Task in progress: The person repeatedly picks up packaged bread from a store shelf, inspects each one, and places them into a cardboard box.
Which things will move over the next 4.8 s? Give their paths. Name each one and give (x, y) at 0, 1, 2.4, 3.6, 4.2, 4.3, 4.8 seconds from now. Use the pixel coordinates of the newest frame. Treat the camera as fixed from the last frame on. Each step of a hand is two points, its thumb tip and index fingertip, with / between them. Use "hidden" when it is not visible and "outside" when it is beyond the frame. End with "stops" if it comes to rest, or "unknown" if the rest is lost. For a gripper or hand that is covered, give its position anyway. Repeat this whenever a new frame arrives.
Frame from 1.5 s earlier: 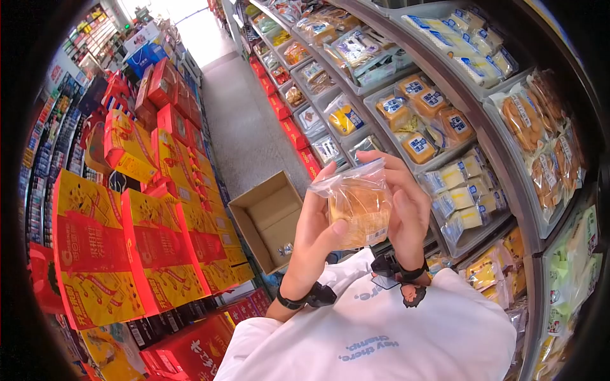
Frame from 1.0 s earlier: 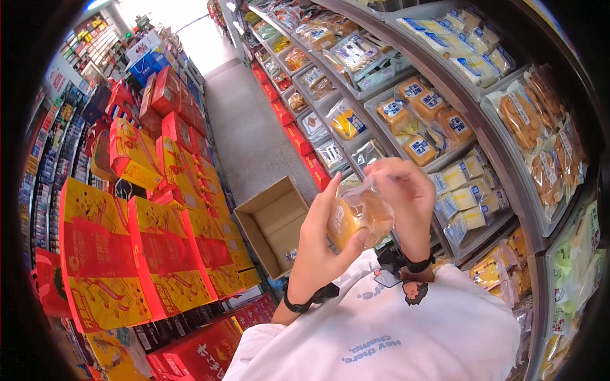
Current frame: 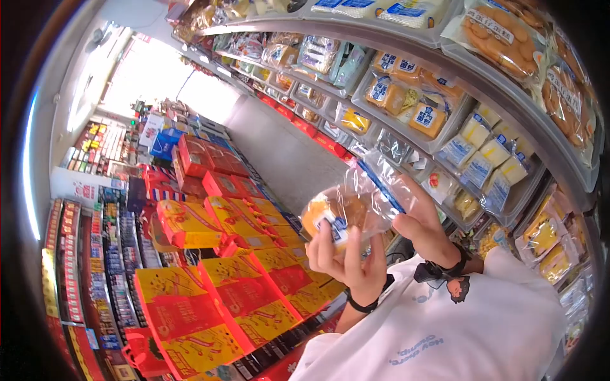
toast bread in clear wrapper: (338, 215) (363, 217) (281, 273) (246, 288) (236, 289) (233, 289) (230, 295)
left hand: (372, 229)/(352, 225) (382, 241)/(325, 229) (295, 288)/(250, 283) (266, 292)/(233, 309) (257, 289)/(225, 307) (255, 289)/(223, 308) (250, 297)/(221, 313)
right hand: (392, 211)/(383, 189) (374, 187)/(370, 187) (270, 243)/(273, 245) (258, 294)/(243, 278) (247, 295)/(233, 280) (245, 294)/(231, 281) (239, 297)/(225, 285)

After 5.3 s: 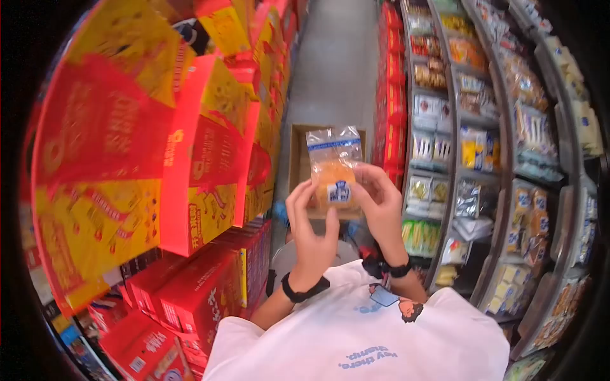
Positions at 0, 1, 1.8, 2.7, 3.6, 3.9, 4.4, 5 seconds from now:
toast bread in clear wrapper: (335, 181) (332, 188) (338, 199) (338, 199) hidden hidden hidden hidden
toast bread in clear wrapper: (536, 250) hidden hidden (530, 252) (505, 240) (484, 249) (425, 242) (373, 262)
left hand: (331, 210)/(315, 184) (326, 189)/(327, 187) (346, 186)/(346, 184) (537, 254)/(542, 244) (499, 251)/(500, 241) (489, 273)/(493, 233) (424, 285)/(407, 222) (339, 295)/(379, 242)
right hand: (353, 188)/(356, 172) (332, 190)/(335, 189) (387, 201)/(388, 199) (531, 272)/(537, 273) (491, 291)/(516, 270) (483, 283)/(502, 260) (431, 279)/(465, 255) (413, 291)/(467, 233)

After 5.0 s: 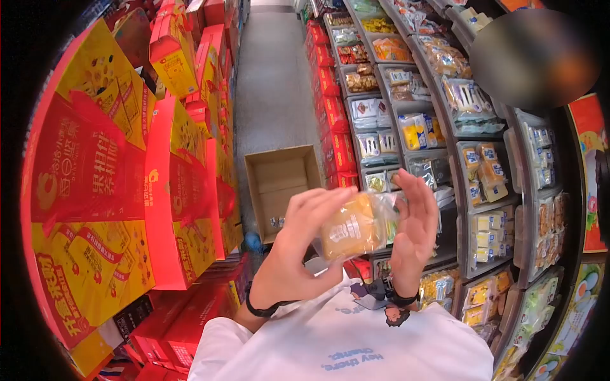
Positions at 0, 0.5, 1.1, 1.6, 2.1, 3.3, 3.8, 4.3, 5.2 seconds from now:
toast bread in clear wrapper: (353, 227) (415, 262) (455, 266) (468, 243) (453, 239) (459, 257) (463, 262) (460, 258) (458, 258)
left hand: (335, 259)/(350, 196) (399, 286)/(436, 255) (458, 273)/(460, 237) (466, 255)/(452, 214) (457, 246)/(446, 214) (463, 257)/(461, 239) (460, 259)/(459, 238) (453, 249)/(453, 231) (466, 274)/(457, 242)
right hand: (392, 233)/(417, 178) (434, 259)/(442, 245) (469, 256)/(472, 254) (478, 244)/(478, 240) (467, 246)/(464, 225) (471, 243)/(446, 239) (480, 268)/(452, 244) (471, 274)/(455, 237) (457, 243)/(437, 243)

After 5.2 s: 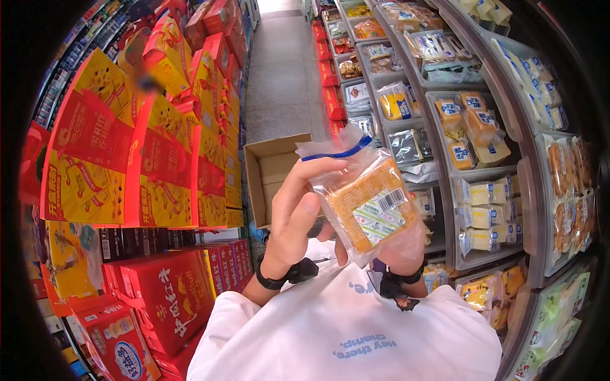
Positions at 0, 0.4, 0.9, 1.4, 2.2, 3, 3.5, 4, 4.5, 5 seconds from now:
toast bread in clear wrapper: (370, 204) (371, 209) (370, 202) (352, 203) (365, 196) (394, 221) (371, 230) (348, 226) (307, 211) (199, 183)
left hand: (311, 197)/(335, 164) (314, 204)/(337, 169) (334, 203)/(342, 154) (347, 217)/(351, 158) (302, 154)/(300, 159) (346, 207)/(359, 157) (332, 193)/(344, 189) (297, 187)/(312, 181) (244, 171)/(261, 170) (175, 164)/(181, 162)
right hand: (395, 194)/(356, 191) (402, 201)/(359, 196) (405, 200)/(345, 195) (392, 215)/(383, 159) (366, 223)/(406, 179) (422, 204)/(383, 192) (408, 209)/(372, 194) (390, 203)/(349, 189) (338, 191)/(307, 188) (226, 158)/(225, 129)

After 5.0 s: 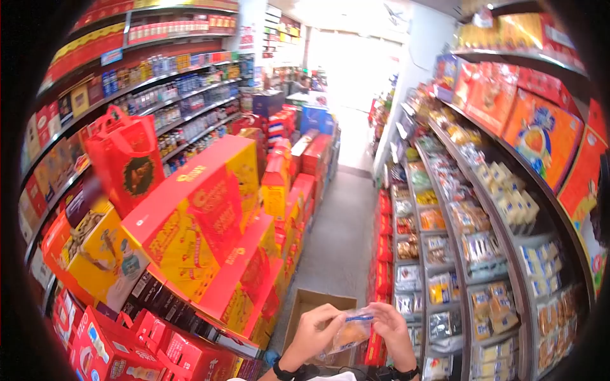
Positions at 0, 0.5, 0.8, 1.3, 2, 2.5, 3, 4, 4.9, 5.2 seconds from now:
toast bread in clear wrapper: (349, 333) (280, 309) (277, 305) (323, 312) (402, 337) (430, 345) (383, 346) (360, 348) (310, 345) (309, 350)
left hand: (341, 317)/(343, 317) (270, 287)/(274, 290) (269, 284)/(270, 285) (321, 299)/(317, 293) (405, 325)/(404, 319) (429, 341)/(430, 336) (381, 340)/(383, 333) (362, 351)/(353, 343) (310, 344)/(306, 347) (300, 350)/(299, 351)
right hand: (373, 325)/(371, 306) (288, 294)/(287, 287) (287, 290)/(287, 285) (334, 302)/(335, 297) (414, 328)/(413, 323) (436, 340)/(434, 339) (396, 340)/(394, 338) (369, 330)/(365, 330) (311, 343)/(308, 346) (315, 348)/(313, 351)

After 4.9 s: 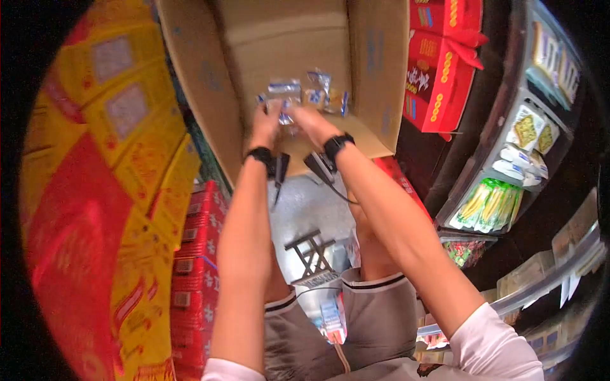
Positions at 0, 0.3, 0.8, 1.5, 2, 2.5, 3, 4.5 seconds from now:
left hand: (283, 102)/(274, 103) (265, 118)/(265, 115) (564, 281)/(564, 246) unknown
right hand: (284, 108)/(280, 113) (299, 111)/(296, 115) (586, 290)/(584, 267) unknown

